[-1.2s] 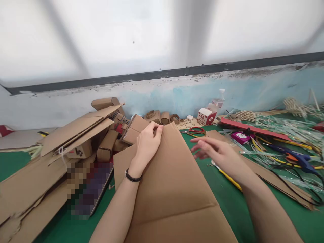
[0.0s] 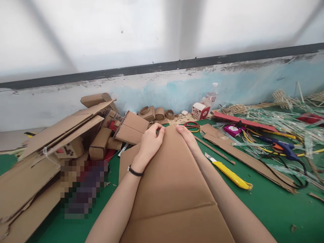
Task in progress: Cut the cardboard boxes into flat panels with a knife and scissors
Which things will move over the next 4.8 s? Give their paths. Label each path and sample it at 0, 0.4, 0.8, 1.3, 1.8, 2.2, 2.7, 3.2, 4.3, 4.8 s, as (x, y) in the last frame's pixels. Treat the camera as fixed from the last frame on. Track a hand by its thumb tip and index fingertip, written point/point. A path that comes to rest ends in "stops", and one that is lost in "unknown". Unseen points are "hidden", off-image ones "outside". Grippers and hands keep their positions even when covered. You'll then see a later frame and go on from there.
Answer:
large creased cardboard sheet: (170, 199) (168, 189) (169, 188) (173, 182) (188, 178) (145, 201) (156, 198) (162, 200) (163, 182) (163, 182)
yellow utility knife: (229, 173) (229, 173) (229, 173) (229, 173) (229, 173) (235, 178) (227, 166) (214, 162) (202, 156) (201, 157)
left hand: (163, 128)/(164, 132) (143, 125)/(146, 127) (128, 119)/(132, 126) (129, 118)/(139, 121) (144, 147)/(145, 142) (129, 156)/(135, 154) (142, 152)/(146, 152) (205, 171)/(197, 152) (198, 156)/(192, 143) (198, 156)/(194, 143)

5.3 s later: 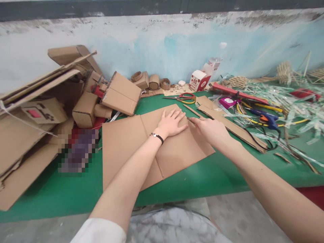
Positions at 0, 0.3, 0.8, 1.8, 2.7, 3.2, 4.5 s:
yellow utility knife: (192, 122) (192, 122) (193, 123) (194, 126) (199, 130) (200, 133) (209, 143)
right hand: (196, 124)/(191, 119) (196, 125)/(191, 120) (197, 127)/(192, 121) (200, 130)/(194, 122) (204, 135)/(197, 126) (206, 137)/(199, 128) (217, 152)/(208, 139)

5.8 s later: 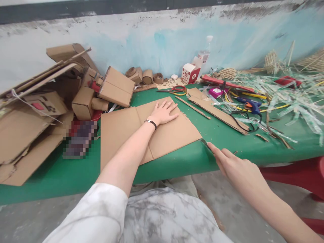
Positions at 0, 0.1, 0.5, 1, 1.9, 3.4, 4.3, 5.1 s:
large creased cardboard sheet: (145, 134) (145, 134) (145, 133) (135, 144) (135, 145) (137, 141) stops
yellow utility knife: (208, 146) (208, 147) (224, 147) (195, 124) (190, 122) (182, 121) stops
left hand: (179, 114)/(177, 105) (179, 114)/(177, 104) (178, 114)/(177, 103) (173, 127)/(174, 115) (171, 113)/(171, 115) (173, 118)/(173, 109) stops
right hand: (220, 157)/(210, 145) (220, 158)/(211, 146) (224, 150)/(217, 139) (195, 126)/(190, 119) (187, 124)/(185, 117) (183, 122)/(179, 118) (182, 118)/(178, 114) (181, 120)/(179, 117)

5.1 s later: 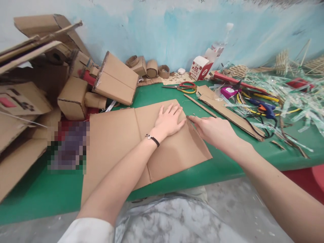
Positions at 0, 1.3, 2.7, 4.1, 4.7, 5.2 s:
large creased cardboard sheet: (144, 146) (144, 146) (139, 151) stops
yellow utility knife: (192, 122) (206, 118) (243, 121) (243, 121) (243, 121) (211, 120)
narrow bent cardboard strip: hidden hidden hidden (207, 146) (213, 146) (205, 145)
left hand: (185, 120)/(183, 109) (184, 119)/(185, 114) (184, 99)/(183, 105) (182, 107)/(181, 112) stops
right hand: (196, 123)/(191, 119) (208, 127)/(204, 114) (188, 109)/(191, 119) (193, 124)/(194, 135) (192, 122)/(194, 132) (204, 122)/(200, 120)

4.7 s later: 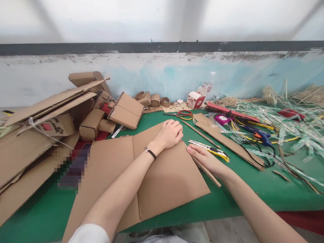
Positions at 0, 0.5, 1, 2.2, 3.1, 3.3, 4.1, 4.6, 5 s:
large creased cardboard sheet: (138, 177) (137, 176) (136, 174) (167, 148) (158, 89) (159, 91) (159, 89) (159, 91) (154, 93)
yellow utility knife: (212, 151) (202, 146) (199, 142) hidden (211, 149) stops
narrow bent cardboard strip: (207, 171) (200, 170) (200, 170) hidden (158, 156) (162, 160) (153, 164) (155, 169) (155, 158)
left hand: (180, 131)/(180, 135) (180, 132)/(179, 136) (200, 202)/(193, 165) (196, 208)/(191, 180) (144, 130)/(142, 128) (142, 132)/(141, 129) (139, 132)/(137, 128) (139, 132)/(136, 127) (138, 129)/(136, 126)
right hand: (187, 148)/(191, 157) (201, 147)/(198, 145) (197, 146)/(195, 144) (243, 147)/(244, 137) (170, 145)/(168, 150) (167, 147)/(167, 156) (167, 149)/(168, 159) (164, 150)/(168, 160) (170, 143)/(168, 151)

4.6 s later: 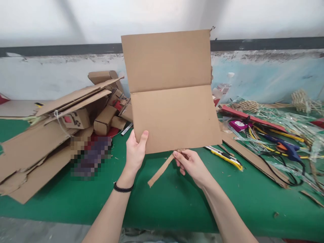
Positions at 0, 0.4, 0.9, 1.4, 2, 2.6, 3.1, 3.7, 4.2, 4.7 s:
large creased cardboard sheet: (171, 90) (166, 92) (171, 95) (152, 90) (194, 88) (168, 106) (196, 33) (119, 21) (65, 70) (78, 86)
red and yellow handled scissors: (195, 116) (195, 116) (195, 116) (195, 116) (195, 116) (195, 116) (195, 116) (196, 118) (223, 116) (212, 125)
narrow bent cardboard strip: (161, 169) (162, 158) (163, 171) (174, 191) hidden hidden (189, 137) stops
left hand: (148, 131)/(145, 125) (148, 128)/(145, 124) (148, 128)/(145, 124) (137, 121)/(134, 120) (159, 122)/(158, 121) (167, 136)/(159, 129) (169, 96)/(160, 93) (141, 113)/(126, 104) (134, 139)/(107, 131) (149, 145)/(130, 132)
right hand: (172, 151)/(175, 162) (179, 145)/(176, 152) (175, 149)/(174, 160) (181, 166)/(186, 177) (203, 142)/(198, 150) (211, 133)/(203, 139) (194, 123)/(196, 117) (192, 113)/(193, 110) (204, 123)/(204, 123) unknown

